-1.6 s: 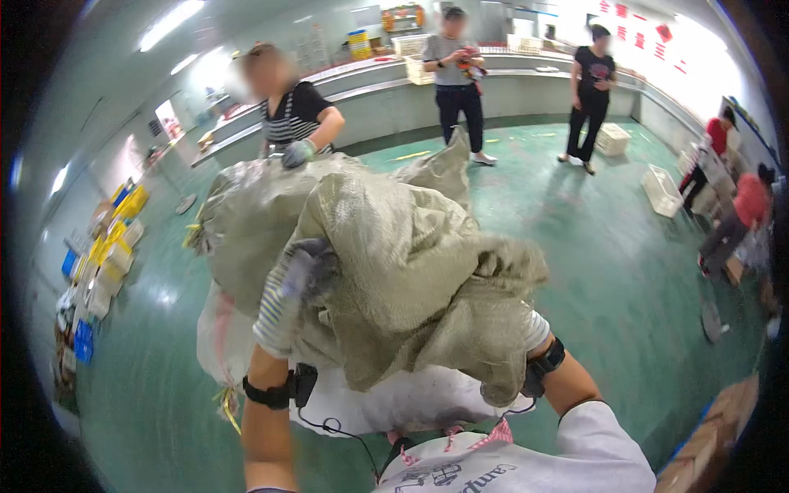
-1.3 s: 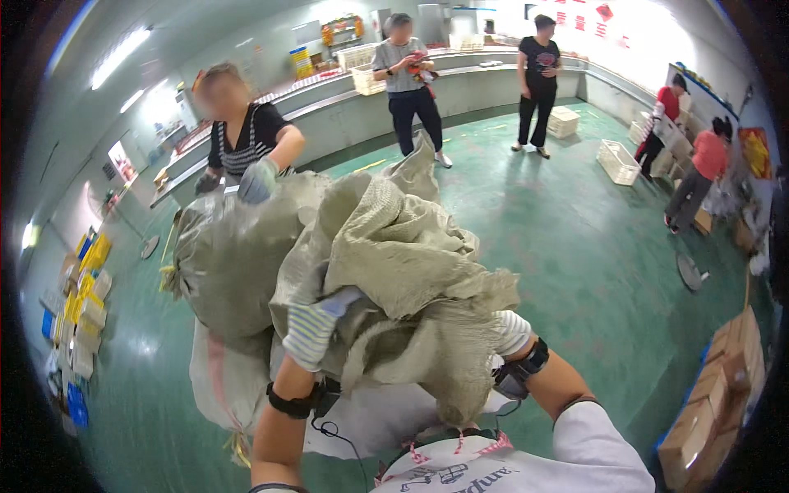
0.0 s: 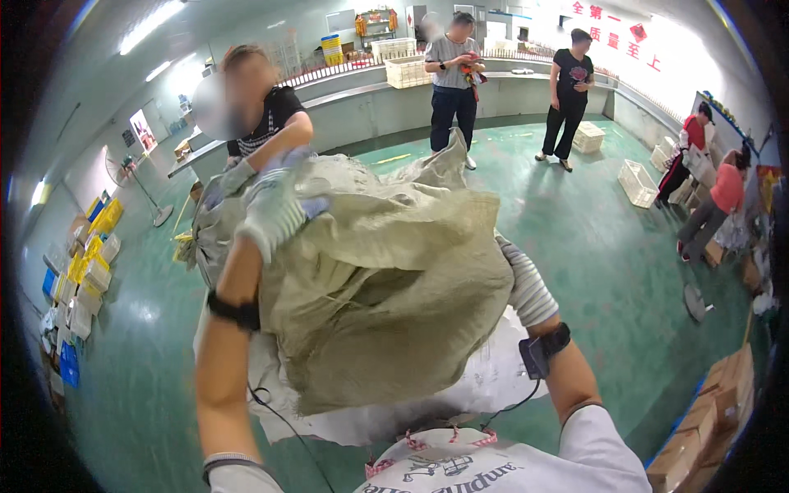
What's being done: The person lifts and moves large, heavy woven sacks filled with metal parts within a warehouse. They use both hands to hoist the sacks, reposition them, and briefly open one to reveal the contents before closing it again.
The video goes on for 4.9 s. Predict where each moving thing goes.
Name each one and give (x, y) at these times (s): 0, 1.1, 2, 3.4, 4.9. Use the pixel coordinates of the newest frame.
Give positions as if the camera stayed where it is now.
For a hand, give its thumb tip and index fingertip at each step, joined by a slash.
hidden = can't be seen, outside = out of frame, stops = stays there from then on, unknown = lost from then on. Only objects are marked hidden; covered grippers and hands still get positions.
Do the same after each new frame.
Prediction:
open olive-green woven sack: (382, 283) (417, 275) (384, 279) (383, 298) (320, 341)
shiny metal disc with stem: hidden hidden hidden (313, 407) (233, 414)
left hand: (326, 186)/(315, 150) (422, 290)/(422, 254) (321, 218)/(311, 203) (308, 401)/(309, 388) (244, 398)/(248, 399)
right hand: (493, 245)/(480, 238) (459, 276)/(456, 243) (433, 317)/(419, 291) (425, 296)/(424, 278) (235, 419)/(238, 414)

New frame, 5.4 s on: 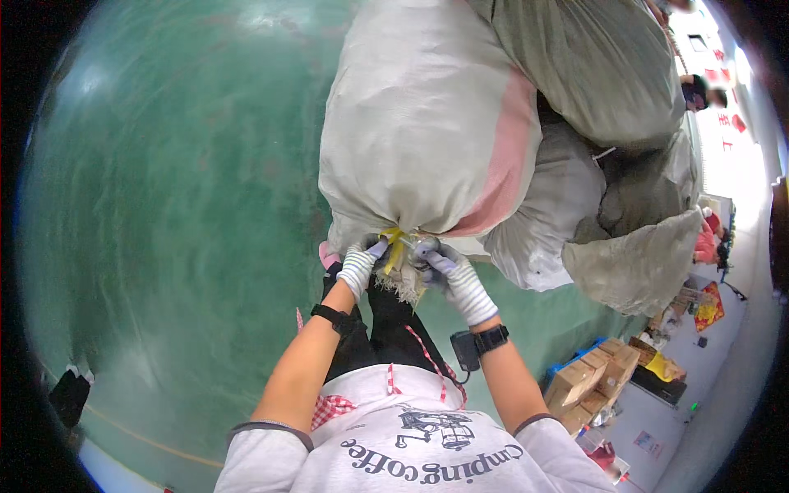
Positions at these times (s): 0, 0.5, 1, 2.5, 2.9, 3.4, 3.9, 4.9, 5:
open olive-green woven sack: (641, 234) (641, 234) (641, 234) (641, 234) (641, 234) (641, 234) (641, 234) (663, 251) (671, 249)
shiny metal disc with stem: (422, 250) (412, 239) (396, 238) (343, 230) (353, 233) (369, 236) (379, 234) (415, 242) (415, 242)
yellow tie strap: (393, 249) (393, 249) (393, 249) (416, 253) (422, 258) (446, 267) (459, 276) hidden hidden
left hand: (387, 236)/(386, 236) (390, 247)/(386, 241) (386, 246)/(379, 225) (350, 220)/(357, 217) (353, 234)/(354, 230) (367, 244)/(364, 234) (375, 248)/(364, 241) (592, 350)/(604, 337) (624, 346)/(635, 336)
right hand: (432, 253)/(425, 248) (419, 244)/(414, 241) (415, 248)/(411, 251) (399, 260)/(397, 262) (411, 272)/(400, 266) (440, 295)/(433, 310) (455, 307)/(445, 322) (641, 286)/(649, 276) (659, 272)/(666, 260)

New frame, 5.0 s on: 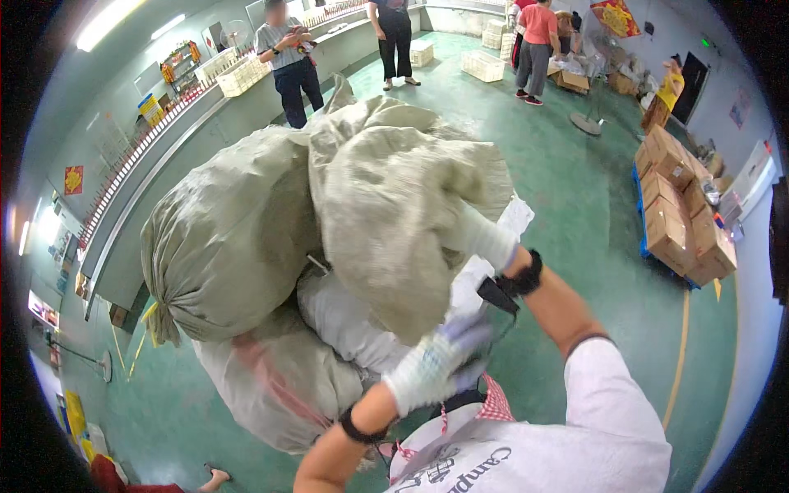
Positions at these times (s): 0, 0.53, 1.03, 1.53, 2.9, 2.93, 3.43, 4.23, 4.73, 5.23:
open olive-green woven sack: (407, 203) (397, 185) (414, 179) (389, 187) (404, 198) (400, 199) (402, 228) stops
shiny metal disc with stem: hidden hidden hidden hidden (306, 230) (308, 241) (465, 318) (561, 283) (470, 344) (479, 337)
shiny metal disc with stem: (318, 264) hidden hidden hidden hidden hidden hidden (325, 261) (315, 420) outside
left hand: (471, 354)/(479, 321) (378, 181)/(379, 175) (390, 141)/(391, 118) (402, 230)/(400, 206) (313, 242)/(311, 243) (307, 250)/(307, 251) (383, 314)/(381, 295) (324, 258)/(319, 263) (309, 417)/(307, 413) outside
right hand: (431, 232)/(419, 215) (417, 148)/(401, 143) (436, 234)/(414, 212) (405, 198)/(397, 181) (422, 232)/(409, 217) (429, 231)/(415, 217) (466, 332)/(451, 318) (550, 287)/(541, 277) (452, 360)/(454, 344) (459, 341)/(466, 331)

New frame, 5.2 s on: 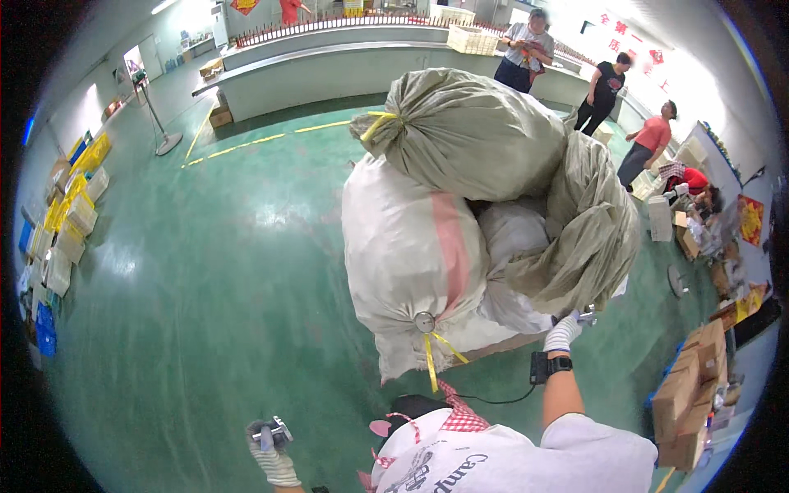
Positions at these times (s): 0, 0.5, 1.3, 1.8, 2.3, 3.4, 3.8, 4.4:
shiny metal disc with stem: (587, 318) (524, 285) (349, 125) (360, 96) (396, 108) (398, 108) (406, 107) (407, 111)
shiny metal disc with stem: (274, 433) (285, 299) (330, 181) (357, 128) (379, 137) (389, 128) hidden hidden
yellow tie strap: (376, 123) (376, 123) (376, 123) (376, 123) (376, 123) (376, 123) (376, 123) (391, 129)
left hand: (265, 425)/(261, 422) (285, 283)/(290, 289) (348, 156)/(355, 155) (359, 130)/(369, 122) (402, 125)/(407, 131) (393, 128)/(402, 124) (398, 126)/(403, 129) (394, 132)/(403, 130)
right hand: (577, 311)/(579, 311) (515, 282)/(522, 281) (353, 155)/(376, 143) (372, 109)/(383, 115) (404, 109)/(407, 111) (411, 116)/(412, 118) (380, 122)/(386, 113) (409, 122)/(407, 124)

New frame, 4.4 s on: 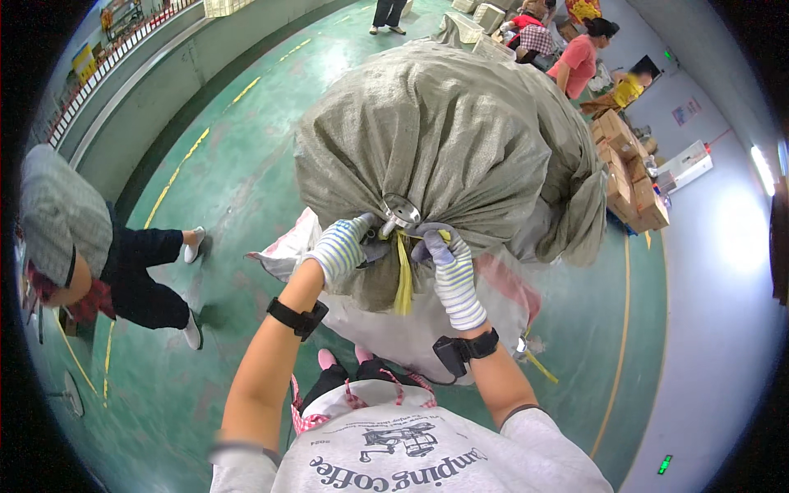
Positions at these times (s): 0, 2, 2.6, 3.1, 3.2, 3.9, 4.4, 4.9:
shiny metal disc with stem: (399, 212) (402, 229) (402, 229) (402, 229) (402, 229) (402, 229) hidden hidden
shiny metal disc with stem: hidden (309, 295) (481, 390) (570, 431) (580, 428) (621, 360) (701, 338) (653, 217)
left hand: (384, 247)/(380, 225) (314, 290)/(317, 272) (463, 398)/(474, 389) (557, 439)/(553, 433) (567, 434)/(563, 428) (588, 314)/(586, 289) (598, 183)/(580, 170) (607, 201)/(614, 182)
right hand: (430, 235)/(420, 234) (566, 291)/(549, 279) (461, 406)/(481, 369) (573, 436)/(582, 420) (583, 432)/(589, 416) (624, 361)/(617, 356) (670, 291)/(663, 289) (660, 215)/(646, 218)

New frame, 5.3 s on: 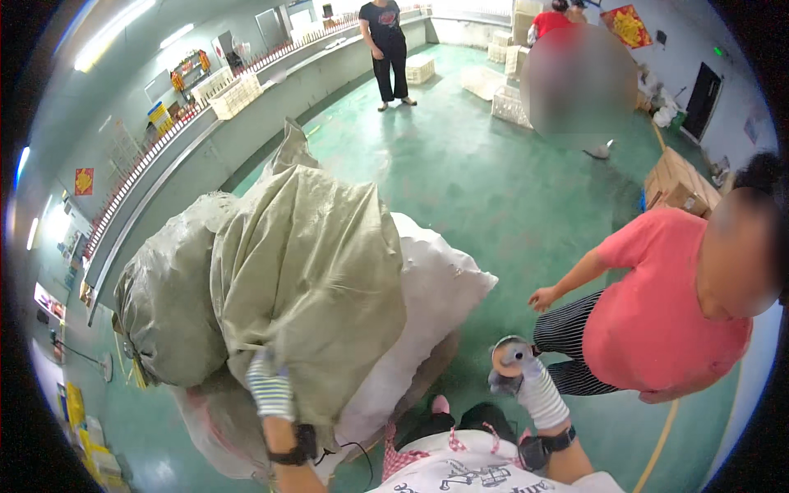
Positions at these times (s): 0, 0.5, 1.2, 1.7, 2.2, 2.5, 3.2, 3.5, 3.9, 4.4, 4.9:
open olive-green woven sack: (308, 283) (297, 270) (304, 248) (301, 250) (306, 261) (306, 261) (295, 282) (293, 296) (304, 285) (318, 276) (285, 280)
shiny metal disc with stem: (512, 356) (479, 236) (498, 133) (441, 118) (381, 149) (405, 221) (259, 367) (392, 207) (321, 315) (249, 275) (160, 233)
left hand: (276, 363)/(263, 342) (235, 345)/(210, 323) (345, 250)/(319, 249) (358, 235)/(338, 246) (401, 151)/(372, 152) (401, 210)/(391, 217) (277, 348)/(263, 348) (394, 201)/(375, 203) (319, 296)/(286, 291) (254, 272)/(251, 268) (173, 233)/(166, 226)
right hand: (529, 354)/(495, 359) (490, 227)/(476, 233) (501, 126)/(497, 140) (440, 110)/(436, 119) (388, 142)/(371, 145) (404, 163)/(379, 167) (387, 154)/(359, 161) (355, 199)/(329, 206) (339, 160)/(325, 179) (354, 184)/(349, 184) (270, 246)/(263, 236)

